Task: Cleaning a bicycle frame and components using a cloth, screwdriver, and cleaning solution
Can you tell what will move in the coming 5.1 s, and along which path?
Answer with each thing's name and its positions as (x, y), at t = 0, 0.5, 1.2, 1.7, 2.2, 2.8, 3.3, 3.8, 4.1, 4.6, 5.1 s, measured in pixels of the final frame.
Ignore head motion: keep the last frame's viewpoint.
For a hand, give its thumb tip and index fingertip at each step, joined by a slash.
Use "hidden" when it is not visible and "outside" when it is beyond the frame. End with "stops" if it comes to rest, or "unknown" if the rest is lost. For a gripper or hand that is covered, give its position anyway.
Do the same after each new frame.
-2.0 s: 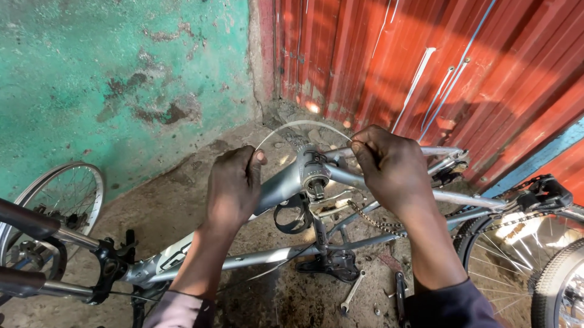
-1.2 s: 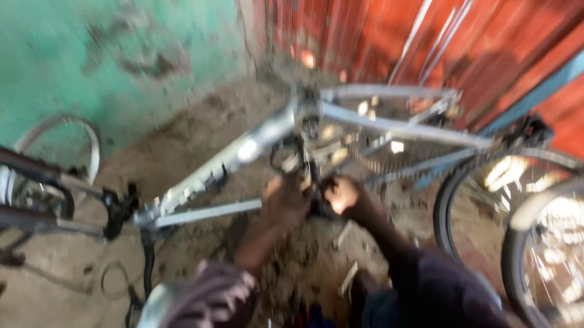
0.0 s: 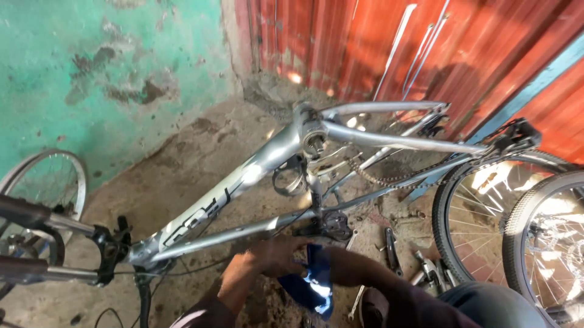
blue cloth: (310, 281) (319, 210) (327, 204) (325, 249) (304, 191) (323, 199) (321, 190) (326, 194) (326, 188) (326, 187) (317, 217)
left hand: (304, 270)/(316, 238) (258, 163)/(251, 149) (274, 176)/(256, 158) (273, 178)/(254, 160) (274, 172)/(254, 152) (280, 177)/(257, 158) (312, 177)/(296, 159) (308, 188)/(308, 156) (300, 183)/(308, 159) (312, 177)/(306, 156) (313, 185)/(308, 150)
right hand: (324, 275)/(322, 274) (325, 186)/(329, 170) (335, 185)/(336, 174) (338, 208)/(330, 214) (313, 182)/(320, 163) (357, 184)/(353, 191) (332, 174)/(333, 171) (331, 177)/(320, 182) (319, 173)/(315, 175) (318, 177)/(321, 175) (335, 200)/(321, 205)

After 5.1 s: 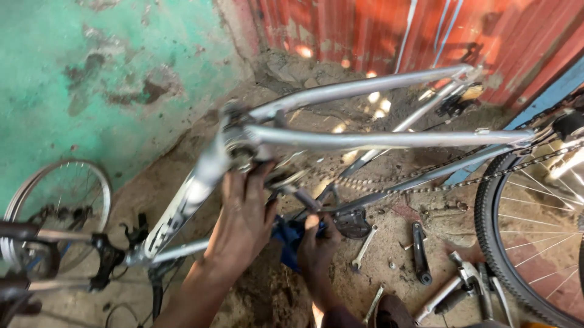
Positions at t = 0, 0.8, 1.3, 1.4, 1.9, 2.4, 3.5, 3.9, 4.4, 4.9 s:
blue cloth: (289, 239) outside outside outside outside outside outside outside outside (328, 304)
small black scrap: hidden (279, 252) (272, 251) (306, 258) outside hidden hidden hidden hidden hidden
left hand: (280, 201)/(264, 161) (264, 283)/(262, 254) (268, 262)/(280, 246) (296, 264)/(314, 246) outside (317, 324)/outside outside outside (245, 315)/(246, 324) (276, 277)/(271, 277)
right hand: (314, 216)/(302, 219) (281, 261)/(289, 253) (319, 248)/(299, 235) (344, 254)/(330, 239) outside outside/(384, 315) outside outside (356, 264)/(354, 266) (312, 302)/(322, 287)

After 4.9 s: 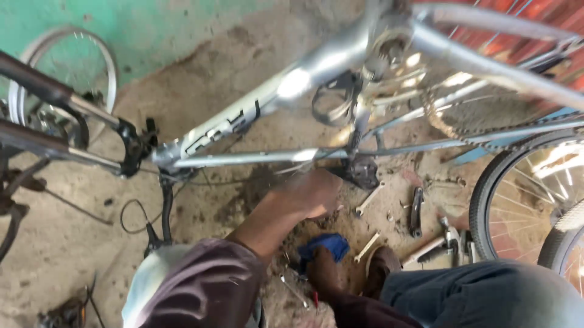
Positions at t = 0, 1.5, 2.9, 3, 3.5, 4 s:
blue cloth: (324, 247) (350, 139) outside outside outside outside
left hand: (303, 211)/(297, 211) (313, 103)/(285, 68) outside outside outside outside
right hand: (309, 243)/(320, 232) (355, 134)/(366, 135) outside outside outside outside

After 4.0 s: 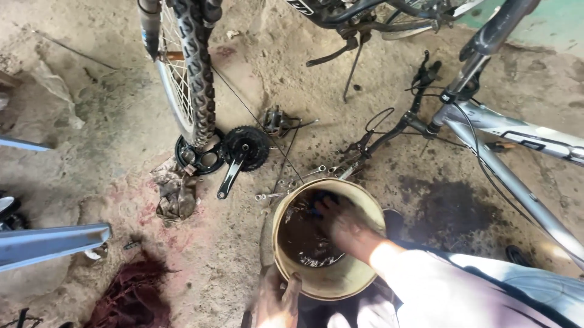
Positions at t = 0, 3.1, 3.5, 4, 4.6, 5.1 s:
blue cloth: (319, 204) outside outside outside outside outside
left hand: (297, 278)/(300, 281) outside outside outside outside outside
right hand: (338, 234)/(318, 224) outside outside outside outside outside

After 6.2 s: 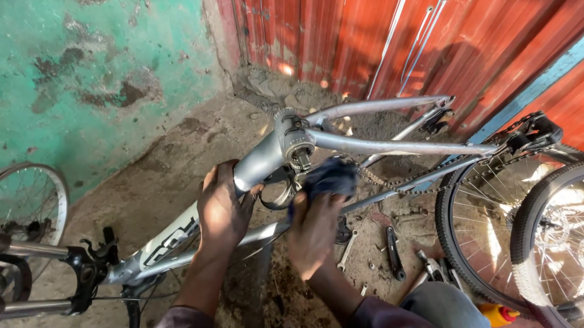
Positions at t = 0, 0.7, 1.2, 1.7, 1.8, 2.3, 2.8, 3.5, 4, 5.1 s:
blue cloth: (328, 182) (332, 179) (316, 190) (345, 173) (357, 172) (315, 192) (335, 176) (309, 191) (304, 184) (301, 197)
left hand: (253, 185)/(237, 164) (227, 187)/(231, 169) (250, 183)/(239, 169) (256, 191)/(240, 173) (259, 190)/(241, 173) (259, 189)/(241, 171) (259, 186)/(240, 169) (255, 189)/(240, 171) (255, 184)/(241, 168) (225, 169)/(247, 178)
right hand: (302, 194)/(313, 186) (294, 195)/(322, 175) (273, 203)/(299, 184) (314, 182)/(326, 185) (338, 173)/(345, 180) (320, 174)/(321, 173) (352, 197)/(343, 193) (330, 162)/(316, 169) (300, 183)/(298, 180) (273, 197)/(271, 206)

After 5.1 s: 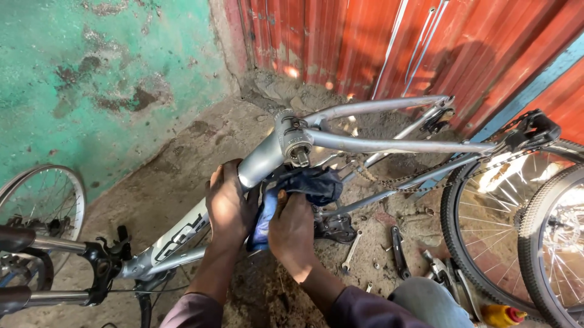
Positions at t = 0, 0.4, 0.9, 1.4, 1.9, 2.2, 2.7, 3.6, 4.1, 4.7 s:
blue cloth: (301, 191) (282, 196) (346, 210) (315, 192) (312, 211) (302, 195) (308, 188) (317, 234) (328, 215) (335, 194)
left hand: (229, 165)/(250, 174) (238, 170)/(247, 170) (254, 186)/(240, 165) (254, 188)/(242, 165) (255, 188)/(244, 167) (255, 187)/(243, 164) (283, 198)/(263, 171) (313, 207)/(307, 204) (306, 193)/(301, 185) (308, 188)/(297, 174)
right hand: (274, 191)/(273, 200) (254, 218)/(255, 213) (321, 221)/(314, 209) (302, 219)/(302, 214) (315, 218)/(324, 218) (298, 208)/(307, 206) (311, 210)/(316, 180) (311, 220)/(309, 212) (342, 181)/(335, 176) (345, 174)/(343, 172)

